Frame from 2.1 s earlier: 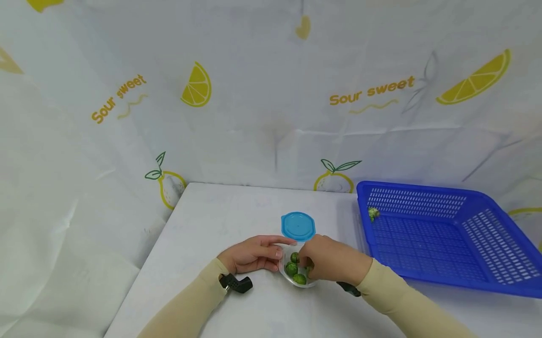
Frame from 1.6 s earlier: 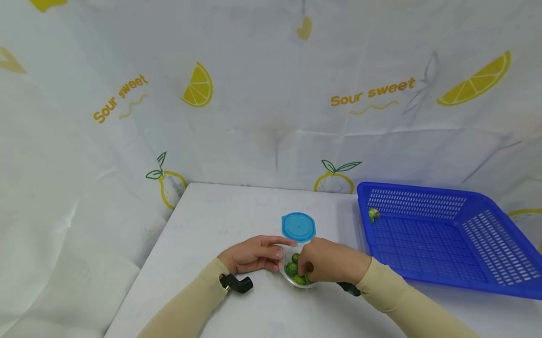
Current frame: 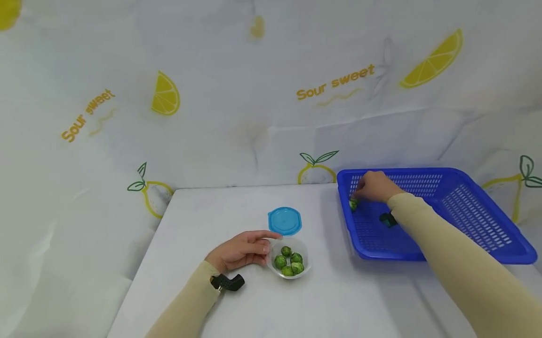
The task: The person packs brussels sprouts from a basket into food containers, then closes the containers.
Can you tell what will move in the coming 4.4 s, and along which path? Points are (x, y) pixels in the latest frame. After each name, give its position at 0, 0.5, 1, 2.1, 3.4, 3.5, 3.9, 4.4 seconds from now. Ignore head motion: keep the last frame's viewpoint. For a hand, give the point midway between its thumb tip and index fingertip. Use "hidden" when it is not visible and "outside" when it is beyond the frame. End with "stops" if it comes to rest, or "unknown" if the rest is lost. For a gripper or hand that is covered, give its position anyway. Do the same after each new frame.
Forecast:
brussels sprout: (353, 202) (354, 200) (364, 192) (289, 226) (280, 252) stops
right hand: (362, 199) (362, 201) (370, 194) (295, 229) (285, 251) (285, 250) (303, 233) (359, 200)

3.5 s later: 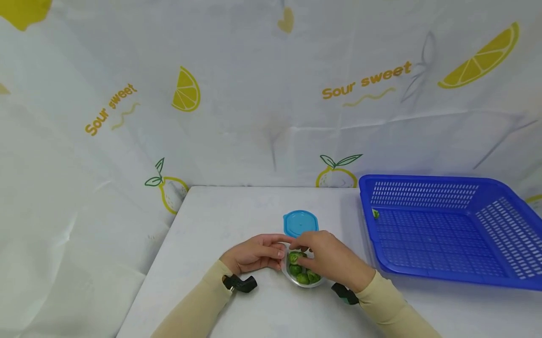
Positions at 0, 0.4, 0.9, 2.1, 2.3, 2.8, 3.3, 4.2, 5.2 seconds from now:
brussels sprout: (376, 214) (376, 214) (376, 214) (375, 211) (378, 211) (395, 210) (337, 227) (310, 261) (304, 259)
right hand: (302, 257) (322, 241) (384, 208) (380, 214) (386, 214) (400, 214) (342, 234) (317, 265) (323, 221)

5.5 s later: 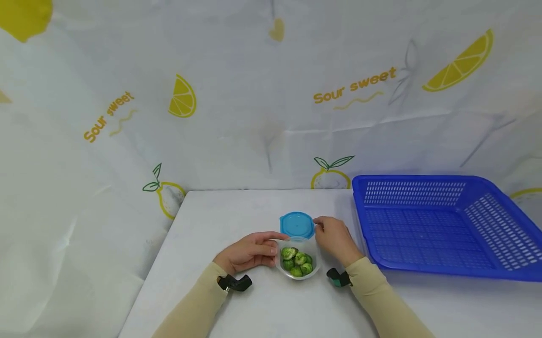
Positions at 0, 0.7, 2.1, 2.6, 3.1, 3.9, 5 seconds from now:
blue container lid: (297, 225) (297, 225) (296, 222) (294, 237) (297, 245) (298, 256) (298, 256)
left hand: (289, 246) (287, 224) (280, 224) (279, 232) (282, 236) (286, 246) (286, 252)
right hand: (323, 225) (322, 226) (324, 224) (323, 237) (322, 234) (323, 248) (322, 248)

